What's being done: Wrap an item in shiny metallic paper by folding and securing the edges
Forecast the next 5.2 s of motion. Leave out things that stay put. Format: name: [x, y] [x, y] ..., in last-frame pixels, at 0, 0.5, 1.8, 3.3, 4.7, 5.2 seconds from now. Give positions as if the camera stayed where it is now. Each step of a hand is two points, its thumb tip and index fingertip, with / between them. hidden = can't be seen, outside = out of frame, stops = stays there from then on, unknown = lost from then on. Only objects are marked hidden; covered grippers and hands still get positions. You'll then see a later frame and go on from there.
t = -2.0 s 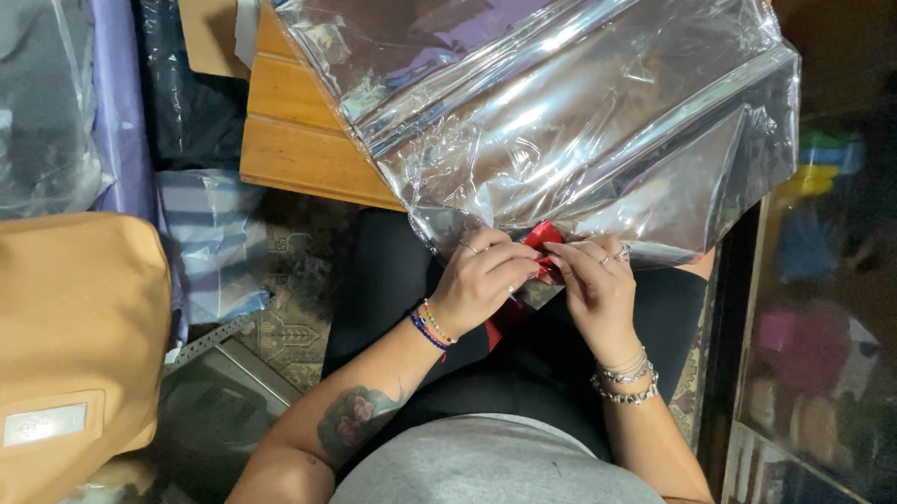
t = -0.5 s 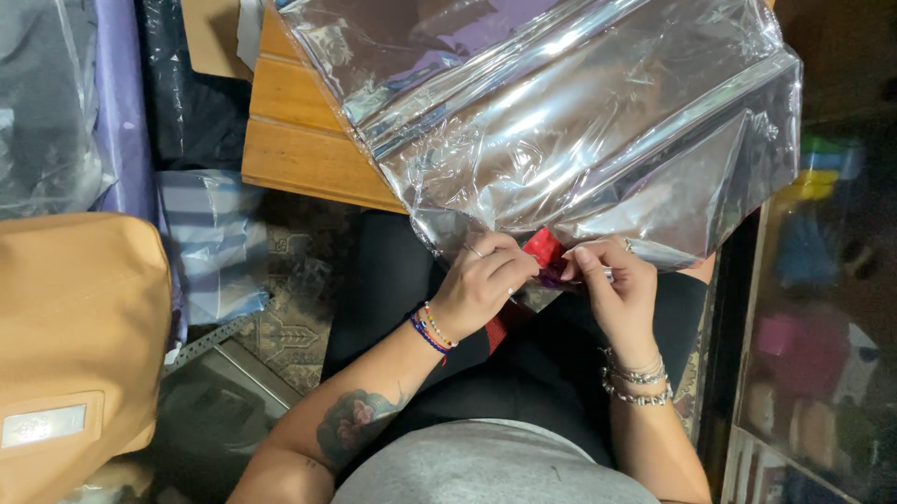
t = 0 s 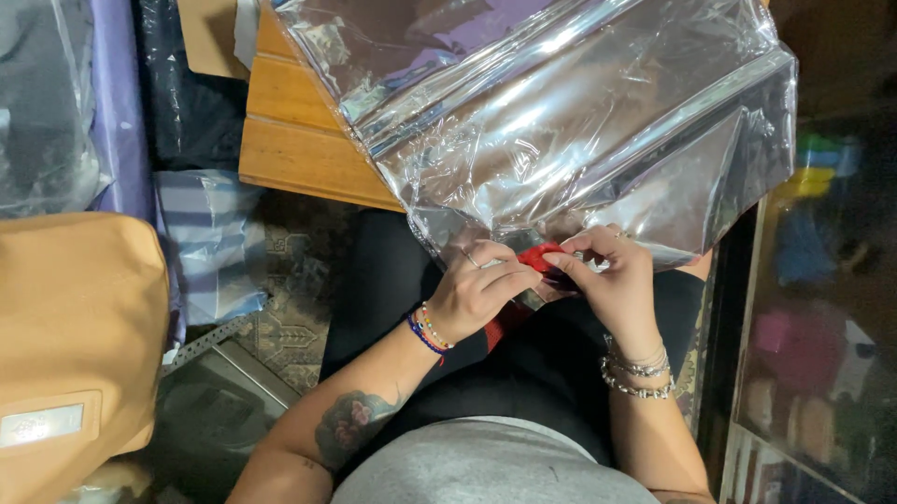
right hand: [544, 259]/[563, 250] [550, 254]/[554, 242] [544, 253]/[562, 244] [554, 265]/[559, 263] [567, 251]/[566, 257] [562, 258]/[562, 253]

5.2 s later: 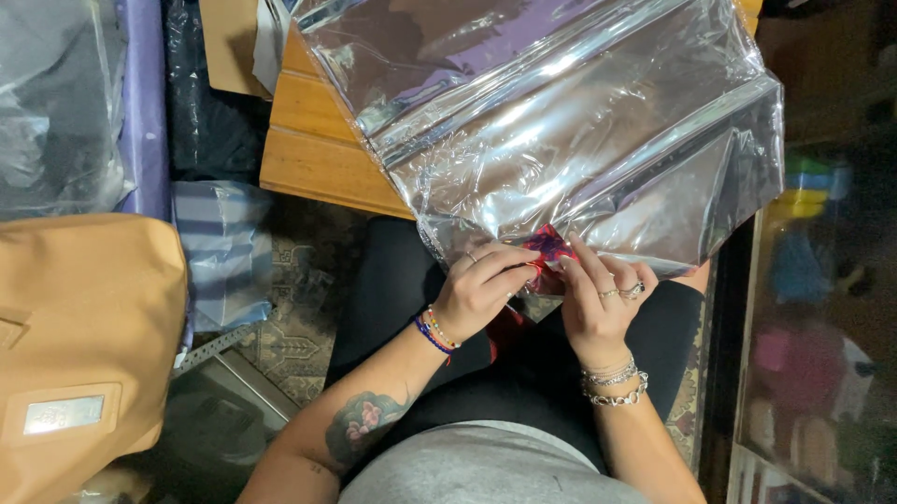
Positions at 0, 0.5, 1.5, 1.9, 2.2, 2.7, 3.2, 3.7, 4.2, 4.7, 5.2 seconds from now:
left hand: [532, 269]/[541, 269] [531, 268]/[536, 269] [526, 281]/[544, 282] [523, 282]/[548, 281] [532, 283]/[544, 284] [533, 287]/[542, 285] [525, 273]/[534, 275] [523, 271]/[534, 273] [532, 273]/[539, 274] [538, 276]/[541, 280] [534, 288]/[548, 292]
right hand: [564, 266]/[564, 261] [558, 271]/[556, 269] [556, 255]/[558, 251] [567, 260]/[573, 254] [550, 268]/[564, 255] [564, 267]/[562, 263] [560, 284]/[557, 277] [560, 284]/[561, 279] [566, 264]/[574, 265] [571, 259]/[568, 262] [544, 266]/[566, 261]

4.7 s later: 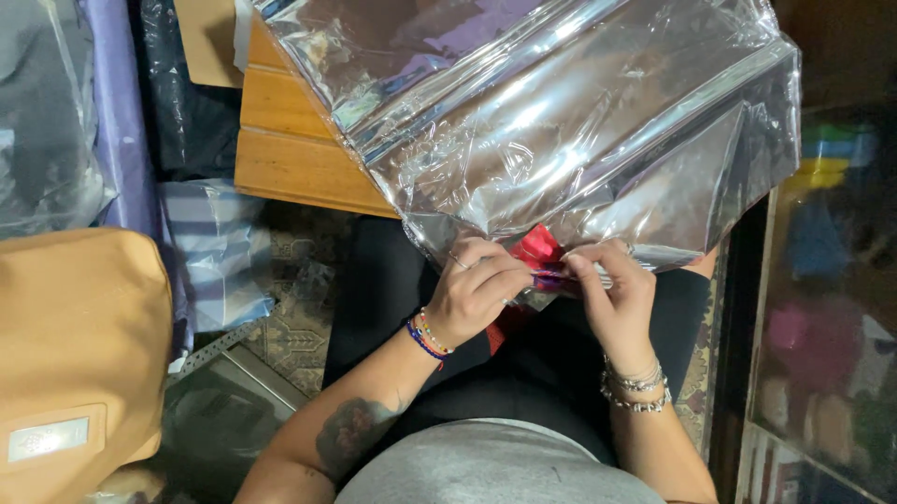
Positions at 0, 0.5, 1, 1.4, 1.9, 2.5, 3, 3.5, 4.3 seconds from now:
left hand: [528, 274]/[532, 278] [524, 288]/[539, 292] [526, 270]/[532, 272] [519, 266]/[530, 263] [519, 263]/[526, 264] [524, 260]/[530, 259] [525, 277]/[534, 279] [521, 280]/[532, 279] [517, 270]/[532, 270]
right hand: [564, 254]/[562, 256] [537, 261]/[559, 255] [554, 259]/[553, 255] [561, 276]/[549, 263] [558, 275]/[550, 268] [556, 251]/[562, 259] [571, 252]/[578, 250] [548, 252]/[557, 251] [554, 275]/[554, 269]

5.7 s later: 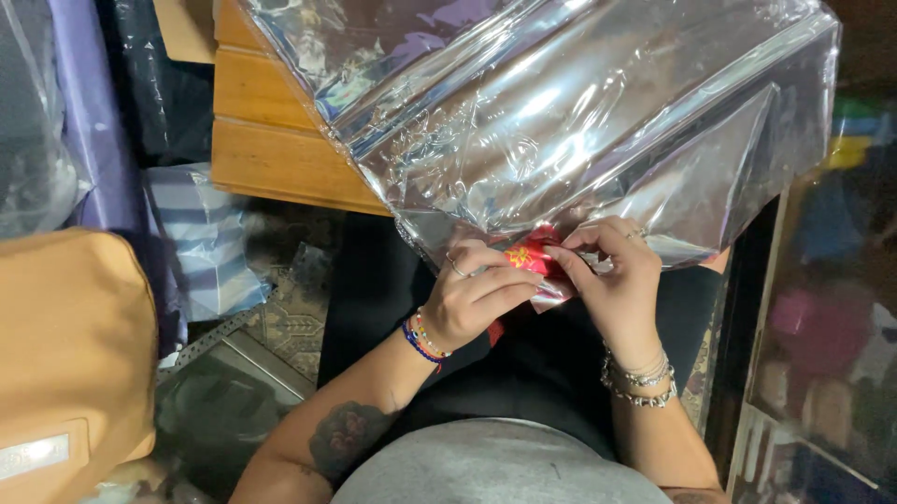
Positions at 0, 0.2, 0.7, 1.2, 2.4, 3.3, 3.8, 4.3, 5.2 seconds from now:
left hand: [528, 290]/[539, 290] [526, 284]/[533, 286] [524, 269]/[531, 275] [524, 273]/[535, 275] [523, 270]/[537, 275] [530, 274]/[539, 272] [532, 277]/[536, 275] [525, 290]/[536, 289] [533, 277]/[536, 274]
right hand: [546, 246]/[568, 246] [551, 254]/[562, 253] [563, 291]/[550, 270] [567, 299]/[559, 280] [566, 294]/[560, 281] [557, 270]/[561, 265] [552, 280]/[559, 277] [552, 248]/[574, 248] [572, 282]/[563, 275]

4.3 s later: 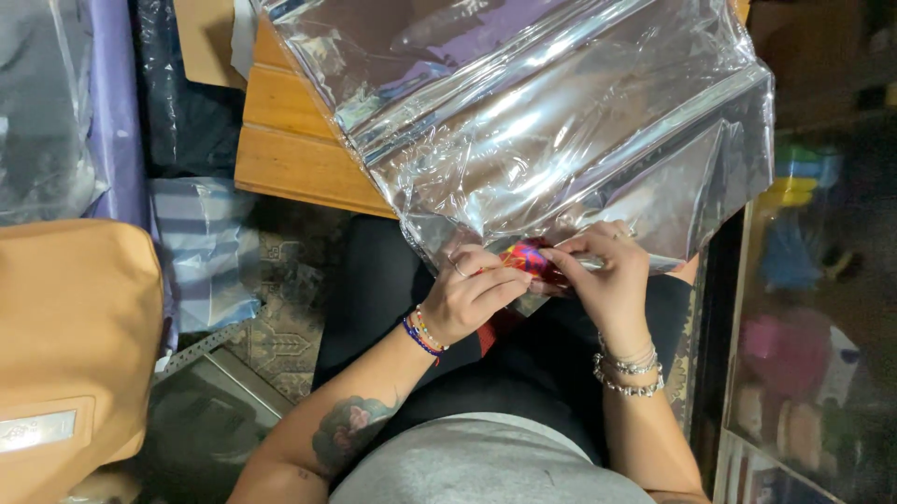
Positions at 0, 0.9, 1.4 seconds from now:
right hand: [541, 252]/[561, 252] [560, 279]/[552, 274] [557, 282]/[555, 279]

